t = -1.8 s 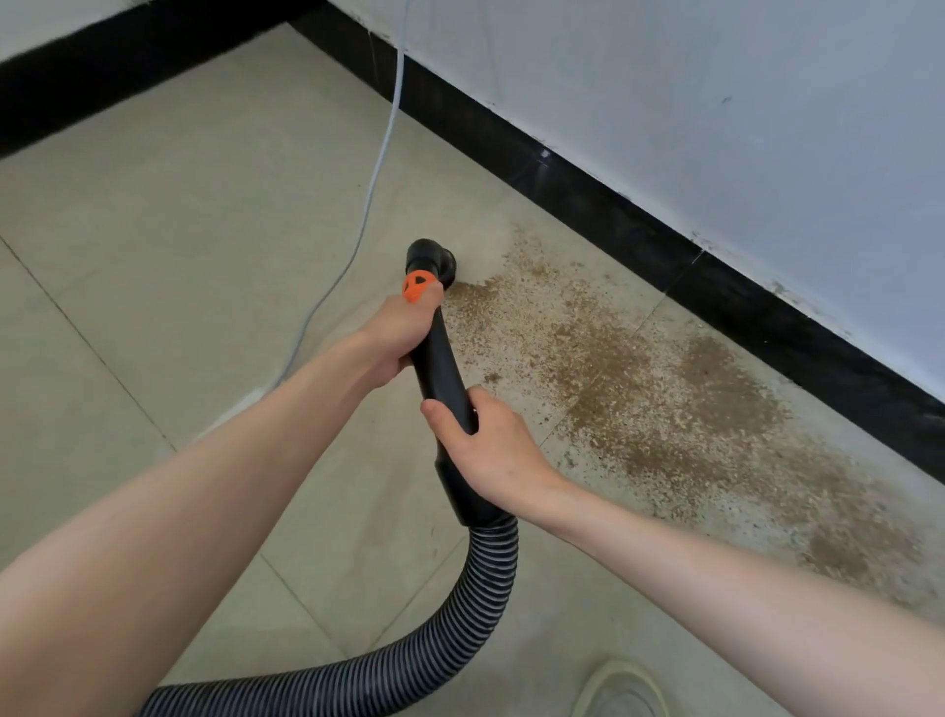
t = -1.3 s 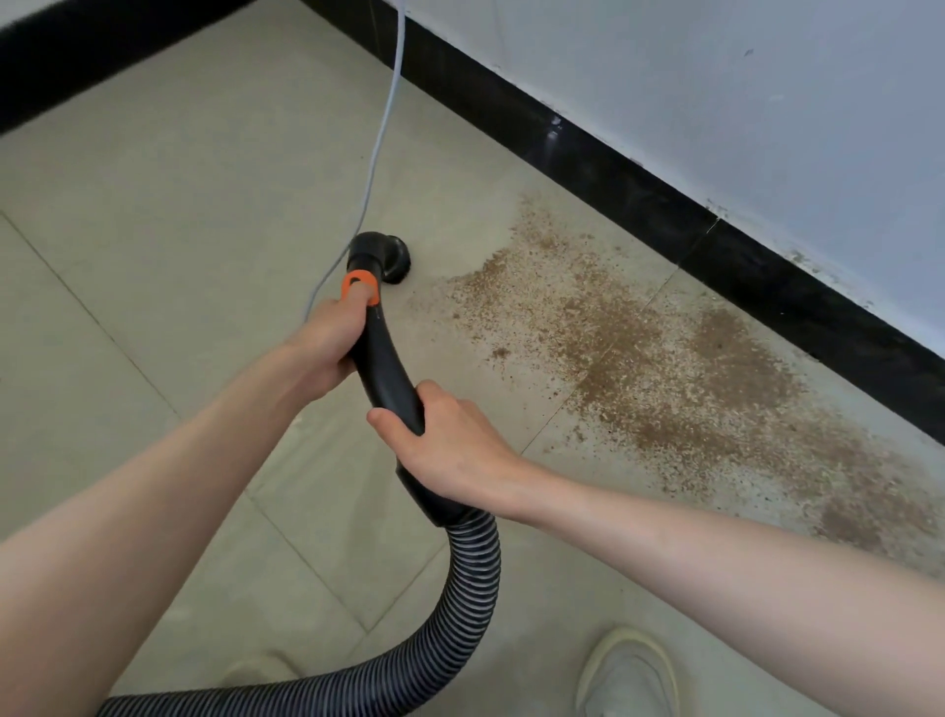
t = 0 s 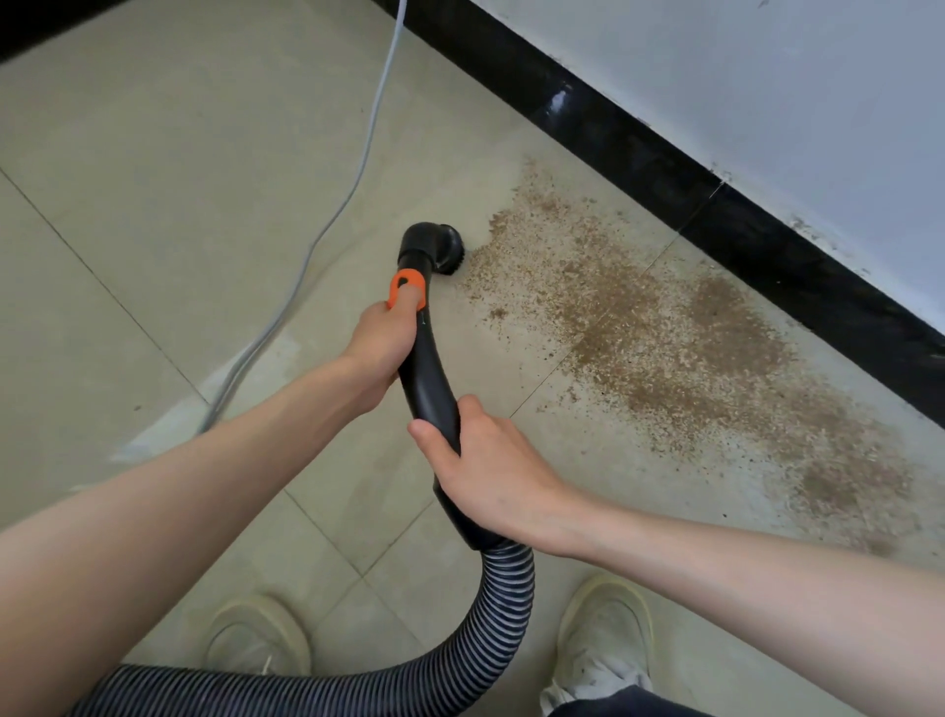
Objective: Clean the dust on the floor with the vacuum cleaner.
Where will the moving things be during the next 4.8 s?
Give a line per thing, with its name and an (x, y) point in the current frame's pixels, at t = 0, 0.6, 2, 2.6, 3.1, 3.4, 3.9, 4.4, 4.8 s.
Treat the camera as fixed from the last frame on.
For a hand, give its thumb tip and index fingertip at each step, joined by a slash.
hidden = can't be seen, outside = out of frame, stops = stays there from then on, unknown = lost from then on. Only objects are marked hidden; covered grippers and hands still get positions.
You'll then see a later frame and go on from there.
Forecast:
black vacuum hose with orange-trimmed handle and brush nozzle: (427, 384) (400, 396) (411, 461) (485, 436) (466, 343) (485, 328) (491, 325) (506, 283) (503, 254)
left hand: (417, 281)/(427, 317) (380, 287)/(391, 324) (391, 346)/(403, 383) (475, 317)/(478, 361) (452, 239)/(459, 281) (472, 226)/(480, 264) (479, 228)/(480, 262) (507, 187)/(507, 222) (509, 163)/(509, 198)
right hand: (409, 415)/(445, 432) (387, 431)/(428, 443) (392, 508)/(437, 513) (464, 467)/(505, 487) (451, 367)/(486, 380) (469, 348)/(501, 364) (475, 348)/(505, 362) (488, 293)/(516, 319) (487, 263)/(509, 289)

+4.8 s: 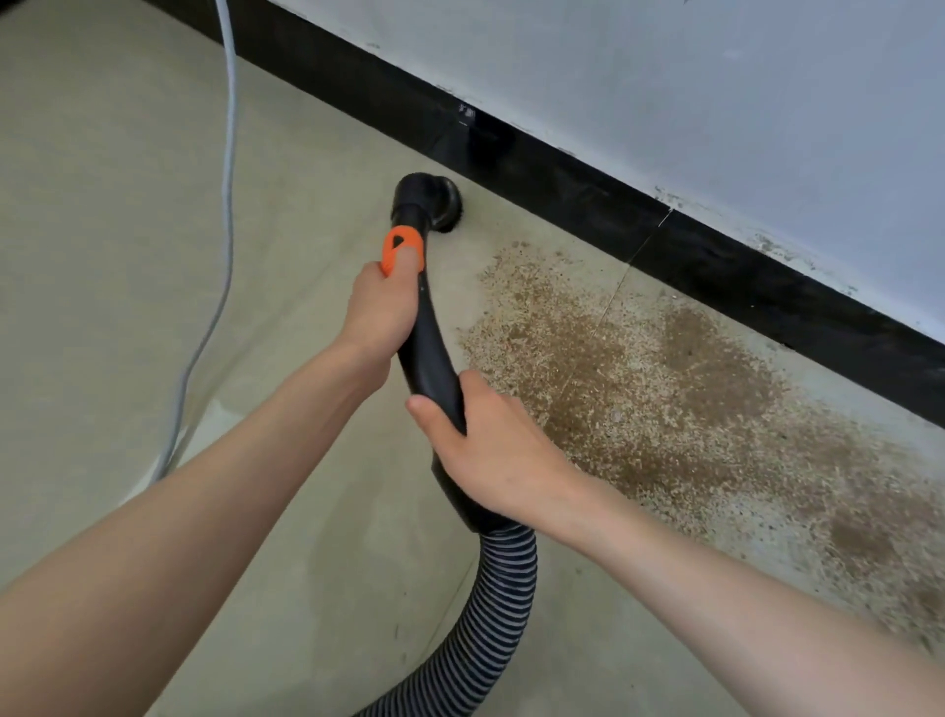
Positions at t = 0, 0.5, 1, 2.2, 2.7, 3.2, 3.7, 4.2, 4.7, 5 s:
black vacuum hose with orange-trimmed handle and brush nozzle: (427, 359) (367, 321) (503, 399) (448, 431) (579, 485) (433, 400) (470, 503) (576, 521) (421, 450) (404, 525)
left hand: (412, 237)/(422, 277) (354, 209)/(367, 245) (506, 280)/(505, 305) (463, 303)/(457, 353) (632, 364)/(616, 404) (453, 278)/(449, 320) (496, 360)/(493, 405) (627, 405)/(608, 442) (432, 328)/(424, 350) (409, 395)/(397, 404)
right hand: (404, 392)/(443, 408) (348, 350)/(390, 363) (484, 431)/(511, 434) (426, 473)/(465, 492) (551, 517)/(564, 537) (411, 440)/(448, 459) (444, 551)/(482, 571) (546, 555)/(567, 583) (398, 498)/(436, 519) (377, 585)/(421, 604)

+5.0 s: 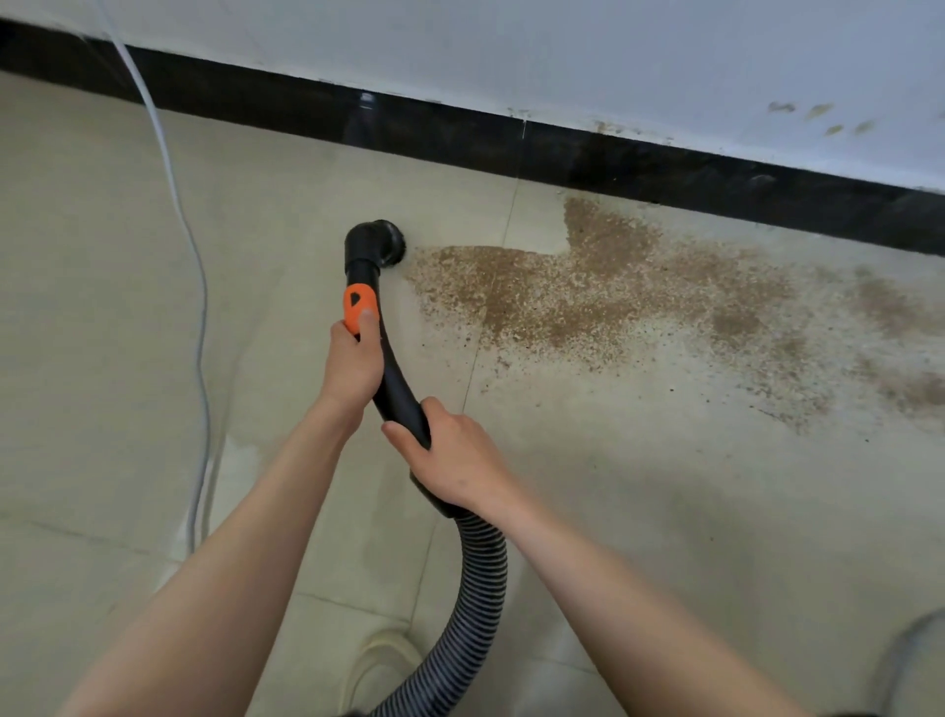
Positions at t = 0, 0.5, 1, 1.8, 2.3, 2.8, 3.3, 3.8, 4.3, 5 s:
black vacuum hose with orange-trimmed handle and brush nozzle: (393, 392) (501, 398) (451, 358) (384, 423) (448, 429) (510, 429) (437, 370) (474, 372) (328, 460) (444, 464)
left hand: (367, 304)/(365, 324) (501, 305)/(507, 338) (446, 263)/(450, 297) (358, 330)/(370, 350) (435, 333)/(438, 350) (518, 334)/(514, 361) (434, 274)/(432, 302) (474, 280)/(468, 300) (317, 362)/(333, 383) (475, 368)/(473, 395)
right hand: (383, 421)/(419, 432) (483, 420)/(509, 441) (431, 380)/(458, 396) (371, 457)/(414, 466) (430, 461)/(465, 472) (490, 457)/(517, 477) (419, 394)/(450, 405) (454, 395)/(481, 409) (308, 509)/(345, 503) (413, 505)/(427, 502)

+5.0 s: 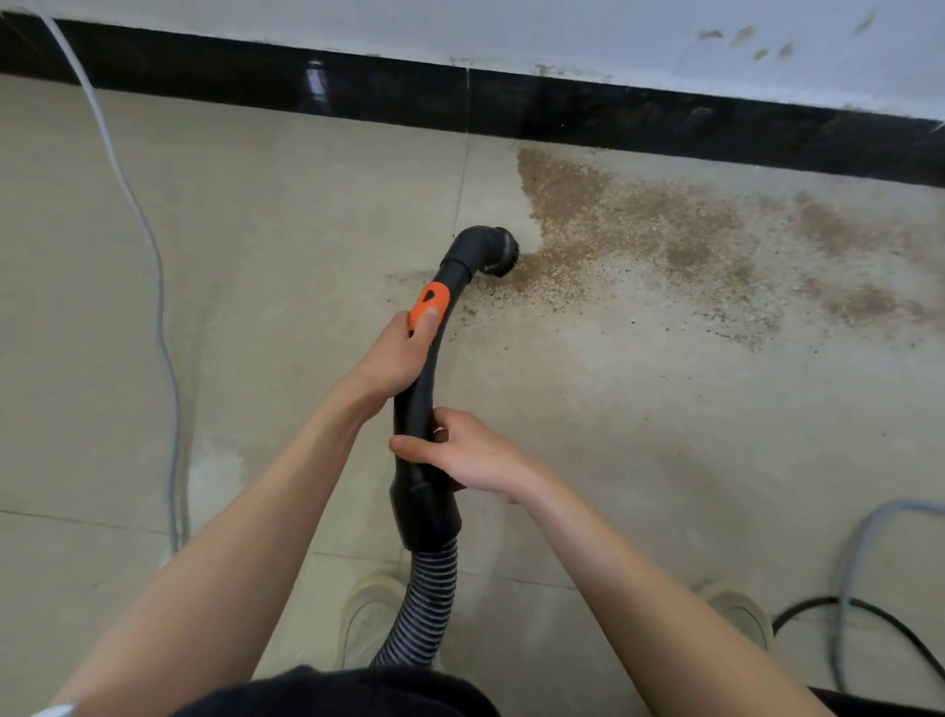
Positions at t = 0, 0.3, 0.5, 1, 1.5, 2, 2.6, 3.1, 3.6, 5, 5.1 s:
black vacuum hose with orange-trimmed handle and brush nozzle: (415, 399) (393, 403) (342, 408) (285, 469) (322, 425) (348, 358) (294, 429) (337, 430) (365, 426) (319, 471) (313, 491)
left hand: (437, 306)/(439, 334) (411, 302)/(419, 332) (341, 301)/(357, 336) (273, 371)/(292, 382) (337, 318)/(349, 328) (361, 258)/(367, 272) (316, 325)/(321, 328) (370, 326)/(374, 331) (403, 326)/(406, 332) (361, 362)/(368, 369) (357, 384)/(368, 388)
right hand: (386, 437)/(401, 436) (397, 425)/(399, 437) (418, 336)/(410, 356) (278, 341)/(284, 357) (352, 296)/(355, 309) (372, 238)/(373, 253) (331, 304)/(333, 314) (387, 307)/(383, 317) (420, 308)/(416, 318) (379, 342)/(375, 350) (379, 361)/(376, 368)

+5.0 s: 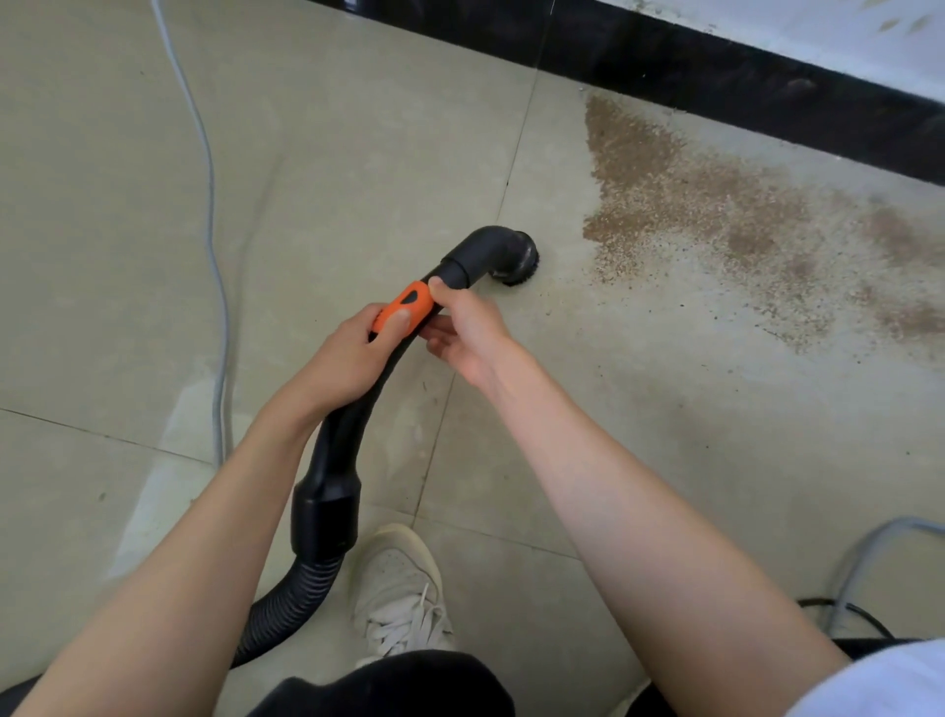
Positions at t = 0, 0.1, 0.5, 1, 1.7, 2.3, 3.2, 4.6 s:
black vacuum hose with orange-trimmed handle and brush nozzle: (349, 414) (340, 434) (343, 427) (370, 461) (395, 457) (464, 461) (485, 165) (630, 251)
left hand: (406, 307)/(408, 315) (399, 330)/(406, 335) (414, 326)/(413, 328) (452, 367)/(456, 360) (497, 396)/(498, 374) (568, 399)/(562, 378) outside/(522, 52) (645, 178)/(611, 201)
right hand: (425, 288)/(420, 296) (422, 308)/(418, 315) (433, 305)/(426, 313) (474, 351)/(466, 355) (524, 361)/(515, 374) (608, 360)/(594, 378) (484, 192)/(443, 236) (615, 274)/(633, 290)

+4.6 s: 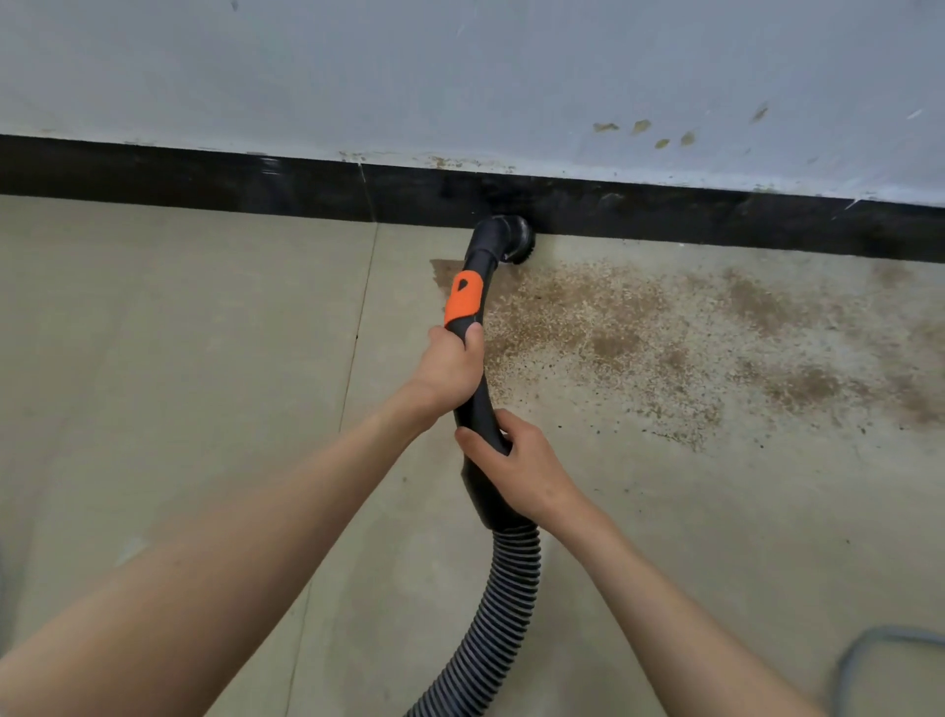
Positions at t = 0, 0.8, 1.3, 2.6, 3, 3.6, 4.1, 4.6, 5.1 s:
black vacuum hose with orange-trimmed handle and brush nozzle: (472, 396) (351, 411) (473, 432) (518, 398) (366, 431) (483, 472) (480, 429) (394, 497) (547, 486)
left hand: (471, 320)/(454, 341) (334, 336)/(321, 358) (473, 351)/(454, 370) (519, 324)/(492, 340) (348, 356)/(336, 375) (477, 391)/(461, 409) (475, 348)/(461, 376) (378, 413)/(368, 437) (548, 401)/(525, 425)
right hand: (456, 429)/(476, 444) (333, 445)/(352, 454) (452, 453)/(467, 483) (500, 418)/(508, 440) (348, 459)/(377, 481) (463, 500)/(481, 529) (460, 451)/(482, 484) (374, 535)/(401, 567) (526, 509)/(542, 550)

